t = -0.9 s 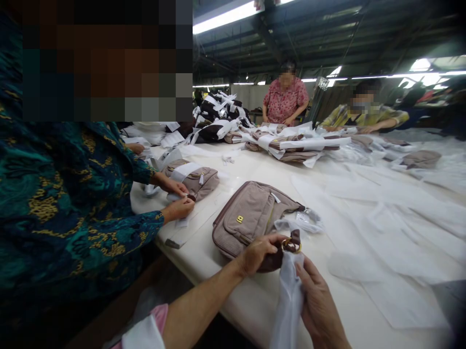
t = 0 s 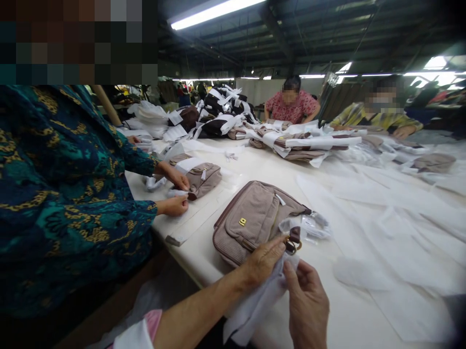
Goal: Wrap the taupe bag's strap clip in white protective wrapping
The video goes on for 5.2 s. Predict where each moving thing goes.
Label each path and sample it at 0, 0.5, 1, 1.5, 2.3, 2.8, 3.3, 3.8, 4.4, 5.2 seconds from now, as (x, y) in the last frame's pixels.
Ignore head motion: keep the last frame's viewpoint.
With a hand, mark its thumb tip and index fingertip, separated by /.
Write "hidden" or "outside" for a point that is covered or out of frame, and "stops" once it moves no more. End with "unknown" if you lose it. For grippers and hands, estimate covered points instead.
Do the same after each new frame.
long white wrapping strip: (256, 304) (242, 300) (239, 300) (237, 298) (244, 300) (267, 297) (269, 295) (268, 304) (261, 304) (256, 308)
small white wrapping sheet: hidden hidden hidden hidden hidden hidden hidden hidden (334, 257) (296, 282)
left hand: (286, 244)/(297, 239) (280, 249)/(290, 241) (278, 250)/(286, 252) (274, 248)/(279, 257) (277, 247)/(283, 252) (285, 255)/(285, 262) (287, 257)/(285, 261) (279, 245)/(280, 250) stops
right hand: (288, 266)/(291, 261) (307, 257)/(314, 249) (304, 252)/(294, 250) (285, 226)/(285, 218) (288, 262)/(287, 251) (314, 255)/(298, 252) (333, 252)/(325, 246) (374, 267)/(367, 265) (364, 264)/(362, 263) (308, 281)/(310, 281)

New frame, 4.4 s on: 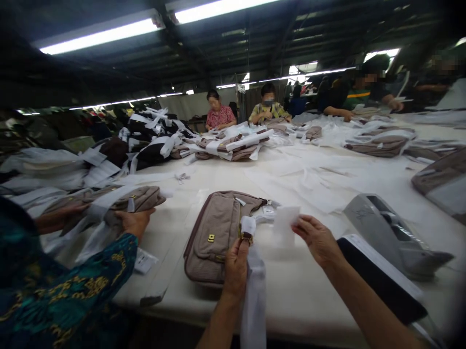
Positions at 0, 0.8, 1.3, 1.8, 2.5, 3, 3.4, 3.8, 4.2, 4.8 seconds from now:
long white wrapping strip: (255, 299) (252, 306) (248, 305) (244, 305) (245, 307) (247, 297) (244, 306) (233, 308) (232, 304) (234, 310)
small white wrapping sheet: (286, 226) (274, 261) (253, 235) (242, 237) (240, 240) (237, 239) (237, 243) (235, 240) (227, 244) (241, 241)
left hand: (247, 241)/(251, 243) (248, 242)/(252, 245) (256, 249)/(246, 237) (252, 246)/(248, 238) (251, 246)/(247, 240) (245, 241)/(243, 238) (245, 245)/(246, 244) (240, 247)/(244, 245) (239, 248)/(238, 243) (247, 249)/(251, 247)
right hand: (301, 220)/(301, 220) (281, 254)/(282, 253) (257, 242)/(251, 247) (258, 241)/(252, 237) (255, 235)/(255, 241) (249, 254)/(253, 264) (248, 257)/(254, 268) (261, 251)/(260, 248) (248, 252)/(243, 247) (262, 270)/(256, 259)

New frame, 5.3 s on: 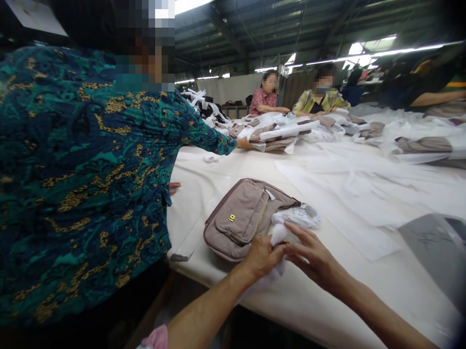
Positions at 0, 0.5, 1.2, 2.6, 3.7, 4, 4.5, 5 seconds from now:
long white wrapping strip: (268, 273) (265, 288) (237, 265) (233, 263) (235, 265) (234, 265) (236, 269) (238, 270)
small white wrapping sheet: (279, 236) (273, 223) (274, 229) (274, 221) (279, 233) (280, 232) (279, 234) (279, 230)
left hand: (286, 248)/(285, 253) (279, 228)/(281, 226) (277, 231)/(278, 230) (276, 227)/(279, 230) (287, 252)/(283, 236) (284, 247)/(281, 238) (284, 245)/(283, 238) (281, 238)/(284, 238)
right hand: (290, 255)/(286, 256) (284, 262)/(287, 265) (272, 263)/(269, 261) (309, 250)/(299, 240) (289, 243)/(286, 236) (296, 247)/(287, 226) (287, 234)/(286, 230) (287, 230)/(282, 229)

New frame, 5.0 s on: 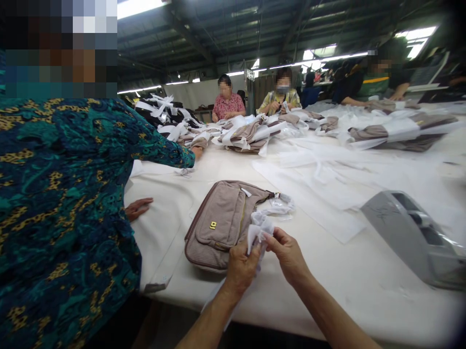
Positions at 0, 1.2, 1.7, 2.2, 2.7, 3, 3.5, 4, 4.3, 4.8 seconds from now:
long white wrapping strip: (218, 293) (222, 290) (220, 295) (221, 295) (223, 294) (224, 292) (220, 290) (220, 293) (238, 303) (258, 296)
left hand: (260, 244)/(263, 243) (261, 254)/(265, 234) (257, 247)/(259, 232) (259, 248)/(262, 233) (259, 253)/(263, 234) (258, 253)/(263, 234) (259, 250)/(263, 232) (257, 242)/(251, 226) (260, 241)/(253, 229) (269, 234)/(263, 230)
right hand: (264, 235)/(260, 233) (263, 233)/(267, 236) (263, 235)/(268, 236) (263, 235)/(270, 237) (261, 237)/(269, 237) (263, 237)/(269, 236) (268, 236)/(268, 232) (262, 235)/(268, 226) (262, 234)/(267, 224) (271, 224)/(271, 219)

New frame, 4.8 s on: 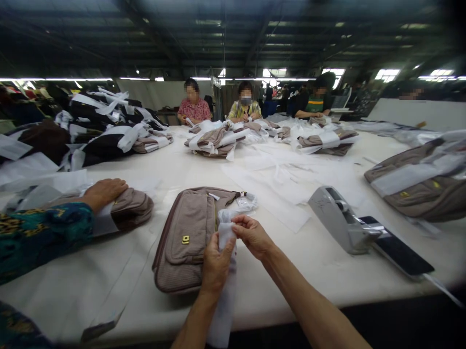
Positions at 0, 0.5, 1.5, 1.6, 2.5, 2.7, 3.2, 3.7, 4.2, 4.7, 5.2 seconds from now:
long white wrapping strip: (224, 305) (229, 305) (233, 295) (231, 296) (230, 302) (230, 308) (228, 305) (224, 308) (220, 306) (217, 299) (223, 302)
piece of clear tape: hidden hidden hidden hidden (360, 246) (284, 237) (235, 232) (239, 227) (231, 228) (223, 231) hidden
left hand: (234, 238)/(229, 235) (236, 238)/(232, 238) (235, 237)/(231, 236) (235, 237)/(230, 236) (238, 237)/(233, 236) (238, 237)/(233, 237) (237, 237)/(234, 237) (236, 240)/(233, 238) (230, 240)/(229, 237) (224, 244)/(226, 236) (236, 238)/(234, 233)
right hand: (234, 228)/(235, 223) (238, 228)/(236, 224) (386, 201)/(388, 212) unknown

